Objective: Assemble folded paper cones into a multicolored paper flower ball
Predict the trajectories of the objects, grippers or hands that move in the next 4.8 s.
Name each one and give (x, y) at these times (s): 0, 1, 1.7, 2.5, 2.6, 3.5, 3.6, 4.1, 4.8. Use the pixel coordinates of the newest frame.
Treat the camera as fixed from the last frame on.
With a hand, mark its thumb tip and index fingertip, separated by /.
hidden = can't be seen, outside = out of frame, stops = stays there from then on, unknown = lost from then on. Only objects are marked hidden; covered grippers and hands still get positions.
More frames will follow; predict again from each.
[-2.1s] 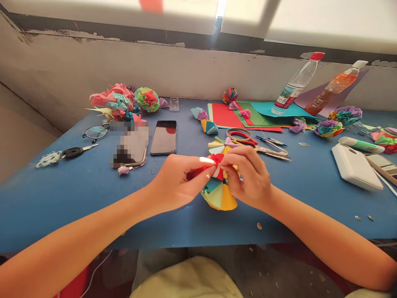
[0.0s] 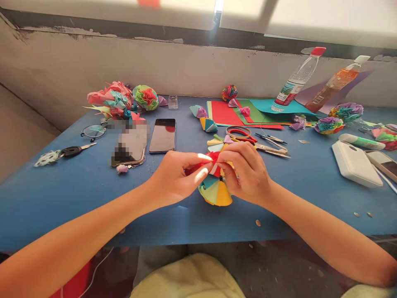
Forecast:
large ring of multicolored paper cones: (218, 178) (218, 170) (216, 168) (211, 171) (210, 172) (201, 165) (202, 165) (204, 168) (197, 166)
small cluster of purple, green and yellow paper cones: (219, 142) (219, 142) (223, 140) (218, 140) (217, 140) (210, 144) (219, 132) (225, 141) (225, 141)
left hand: (205, 169)/(212, 174) (209, 166)/(208, 163) (209, 166)/(204, 163) (206, 152)/(200, 158) (205, 153)/(199, 158) (195, 146)/(195, 150) (197, 144)/(195, 149) (196, 149)/(196, 152) (191, 139)/(190, 143)
right hand: (224, 163)/(218, 165) (255, 121)/(253, 125) (231, 140)/(228, 141) (217, 144)/(222, 139) (218, 143)/(223, 139) (229, 152)/(220, 155) (236, 141)/(226, 141) (251, 131)/(238, 123) (246, 149)/(245, 153)

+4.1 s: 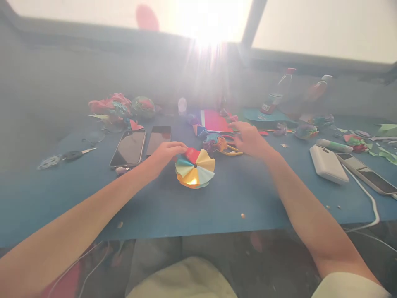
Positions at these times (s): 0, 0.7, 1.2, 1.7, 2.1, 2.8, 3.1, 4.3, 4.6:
large ring of multicolored paper cones: (195, 168) (190, 167) (189, 167) (192, 183) (194, 182) (183, 164) (179, 156) (185, 157) (193, 165)
small cluster of purple, green and yellow paper cones: (215, 145) (215, 145) (215, 145) (215, 145) (215, 145) (215, 145) (211, 146) (209, 152) (202, 147)
left hand: (188, 151)/(188, 154) (184, 143)/(184, 146) (188, 143)/(190, 148) (200, 172)/(207, 166) (201, 174)/(206, 163) unknown
right hand: (236, 136)/(226, 129) (234, 151)/(233, 155) (238, 153)/(238, 156) (251, 138)/(252, 133) (262, 143)/(260, 141) (243, 130)/(243, 124) (209, 152)/(207, 139) (206, 157)/(202, 136) (233, 140)/(231, 143)

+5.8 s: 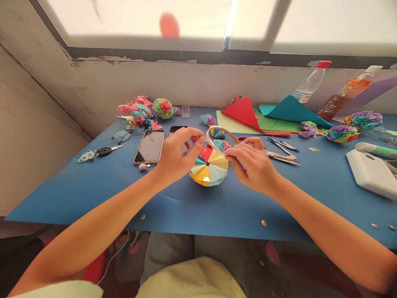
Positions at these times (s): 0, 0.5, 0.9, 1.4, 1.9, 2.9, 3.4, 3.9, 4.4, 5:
thin roll of white tape: (222, 142) (240, 150) (242, 155) (243, 157) (253, 159) (254, 161) (262, 136) hidden hidden hidden
left hand: (203, 139)/(204, 142) (218, 157)/(224, 160) (220, 167)/(223, 166) (219, 166)/(226, 170) (222, 168)/(222, 173) (197, 134)/(197, 141) (195, 134)/(192, 143) (204, 141)/(201, 148) (215, 164)/(213, 167) (213, 162)/(225, 164)
right hand: (229, 157)/(225, 158) (228, 163)/(221, 152) (229, 164)/(223, 161) (225, 170)/(221, 166) (233, 175)/(221, 177) (234, 178)/(228, 182) (298, 111)/(264, 132) (259, 123)/(257, 141) (230, 154)/(225, 151) (231, 157)/(230, 162)

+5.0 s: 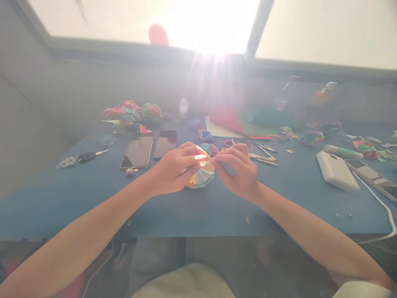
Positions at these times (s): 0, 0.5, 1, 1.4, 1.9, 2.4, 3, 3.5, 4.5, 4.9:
large ring of multicolored paper cones: (199, 171) (196, 169) (197, 173) (200, 176) (198, 179) (199, 182) (199, 182) (192, 188) stops
left hand: (199, 164)/(211, 166) (200, 161)/(201, 150) (194, 161)/(191, 160) (198, 167)/(194, 162) (204, 172)/(202, 162) (204, 172)/(200, 163) (204, 173)/(202, 164) (201, 167)/(198, 171) (202, 173)/(197, 177) (202, 168)/(198, 177)
right hand: (216, 159)/(215, 164) (209, 162)/(213, 165) (209, 161)/(210, 165) (205, 165)/(207, 166) (205, 167)/(207, 167) (207, 167)/(204, 163) (205, 169)/(206, 154) (199, 178)/(201, 161) (202, 177)/(200, 169) (199, 174)/(205, 171)

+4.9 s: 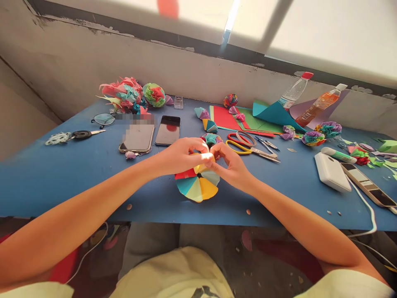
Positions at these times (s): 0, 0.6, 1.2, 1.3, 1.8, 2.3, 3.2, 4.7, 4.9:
large ring of multicolored paper cones: (198, 177) (207, 172) (206, 168) (205, 166) (203, 169) (203, 173) (200, 178) stops
left hand: (209, 156)/(204, 166) (207, 155)/(204, 159) (209, 144)/(206, 154) (209, 143)/(205, 153) (211, 145)/(205, 153) (210, 149)/(206, 157) (212, 154)/(205, 163) stops
right hand: (206, 162)/(211, 160) (222, 145)/(223, 154) (213, 163)/(211, 162) (213, 164)/(210, 163) (210, 162)/(209, 162) (209, 162)/(210, 162) (207, 167)/(208, 166) (209, 167)/(208, 168) (209, 167)/(209, 169)

